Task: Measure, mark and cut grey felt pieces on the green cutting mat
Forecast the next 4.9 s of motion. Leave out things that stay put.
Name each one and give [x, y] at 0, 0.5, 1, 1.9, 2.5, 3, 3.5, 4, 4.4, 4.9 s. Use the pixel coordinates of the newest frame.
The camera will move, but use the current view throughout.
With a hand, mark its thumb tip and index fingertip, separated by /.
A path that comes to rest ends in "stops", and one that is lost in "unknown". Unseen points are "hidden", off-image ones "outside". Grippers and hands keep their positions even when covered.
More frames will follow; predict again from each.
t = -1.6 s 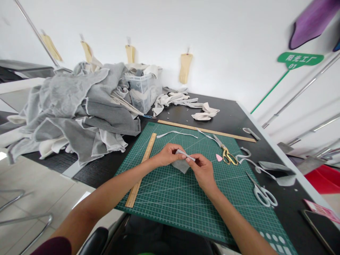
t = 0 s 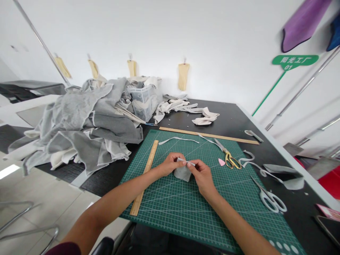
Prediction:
grey felt rectangle: [183, 171] [181, 172] [184, 169] [183, 165] [183, 161] [185, 163] [182, 164] [182, 172] [178, 174] [177, 173]
left hand: [187, 164]/[183, 165] [186, 164]/[183, 165] [185, 159]/[184, 163] [186, 157]/[184, 150] [189, 165]/[187, 156] [189, 163]/[188, 162] [184, 152]/[181, 157] [180, 153]/[177, 158] [178, 152]/[176, 152] [178, 154]/[177, 155]
right hand: [188, 164]/[188, 164] [187, 164]/[187, 166] [191, 162]/[189, 163] [192, 161]/[192, 158] [193, 160]/[192, 159] [191, 161]/[191, 161] [185, 165]/[189, 158] [197, 159]/[195, 161] [194, 162]/[193, 157] [183, 174]/[181, 166]

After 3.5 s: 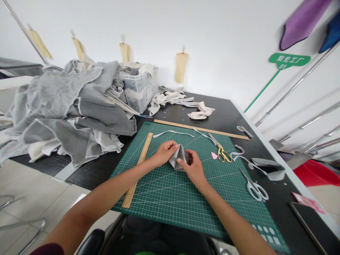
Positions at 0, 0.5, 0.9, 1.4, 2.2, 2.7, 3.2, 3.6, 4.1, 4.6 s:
grey felt rectangle: [179, 157] [178, 165] [172, 167] stops
left hand: [179, 145]/[176, 150] [175, 146]/[172, 151] [173, 145]/[171, 145] [173, 147]/[172, 148] [174, 156]/[174, 152] [174, 155]/[175, 151] [174, 155]/[175, 151] [164, 139]/[161, 137] [155, 139]/[150, 139] [161, 144]/[158, 141]
right hand: [180, 158]/[184, 152] [192, 152]/[190, 154] [189, 155]/[188, 150] [178, 167]/[176, 159] stops

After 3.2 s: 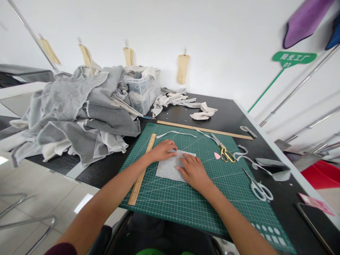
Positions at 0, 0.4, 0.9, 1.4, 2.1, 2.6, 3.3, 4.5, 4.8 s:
short wooden ruler: [143, 168] [143, 168] [143, 168] [144, 169] [156, 175] [164, 180] [189, 159] [193, 171] [194, 172]
left hand: [177, 155]/[178, 151] [167, 139]/[164, 138] [159, 140]/[154, 140] [165, 144]/[161, 142] [180, 143]/[175, 145] unknown
right hand: [179, 167]/[179, 159] [179, 167]/[180, 160] [179, 167]/[179, 160] [180, 168]/[180, 160] [177, 173]/[165, 169] [177, 169]/[174, 170] [191, 163]/[194, 162] [193, 176]/[197, 174] [195, 175]/[197, 173]

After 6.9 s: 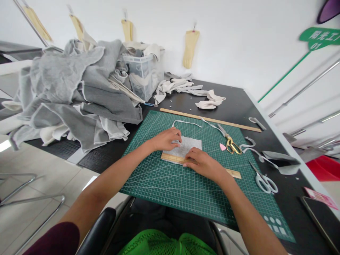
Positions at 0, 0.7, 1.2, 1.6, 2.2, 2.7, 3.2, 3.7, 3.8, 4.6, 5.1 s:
left hand: [180, 147]/[182, 144] [180, 156]/[183, 152] [180, 156]/[183, 153] [177, 161]/[183, 152] [178, 160]/[178, 154] [177, 162]/[178, 154] [177, 162]/[177, 155] [181, 164]/[180, 159] [180, 165]/[180, 160] [184, 153]/[191, 145] [184, 157]/[191, 146]
right hand: [185, 165]/[185, 162] [189, 165]/[191, 162] [188, 163]/[190, 163] [190, 163]/[188, 159] [190, 162]/[193, 163] [189, 165]/[193, 165] [189, 164]/[191, 163] [189, 165]/[190, 164] [191, 164]/[190, 164] [195, 170]/[197, 166] [196, 161]/[196, 163]

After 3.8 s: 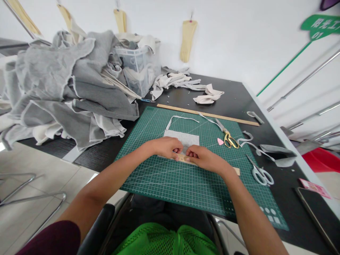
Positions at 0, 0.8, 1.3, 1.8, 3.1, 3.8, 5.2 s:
short wooden ruler: [198, 162] [197, 162] [197, 156] [194, 155] [195, 162] stops
left hand: [178, 160]/[177, 155] [181, 149]/[189, 140] [182, 153]/[188, 142] [178, 157]/[187, 141] [181, 160]/[187, 140] unknown
right hand: [188, 159]/[188, 159] [193, 165]/[195, 161] [193, 156]/[193, 159] [190, 155]/[189, 156] [190, 160]/[188, 160] [189, 159]/[185, 159] [189, 162]/[187, 159]

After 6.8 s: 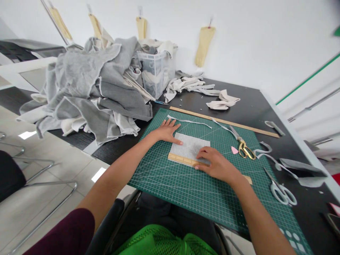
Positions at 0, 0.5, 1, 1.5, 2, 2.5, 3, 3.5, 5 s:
right hand: [196, 167]/[196, 160] [197, 167]/[198, 161] [198, 167]/[198, 160] [197, 168]/[197, 163] [196, 167]/[196, 163] [198, 165]/[197, 163] [204, 163]/[202, 162] [205, 167]/[203, 165] [217, 155]/[212, 156]

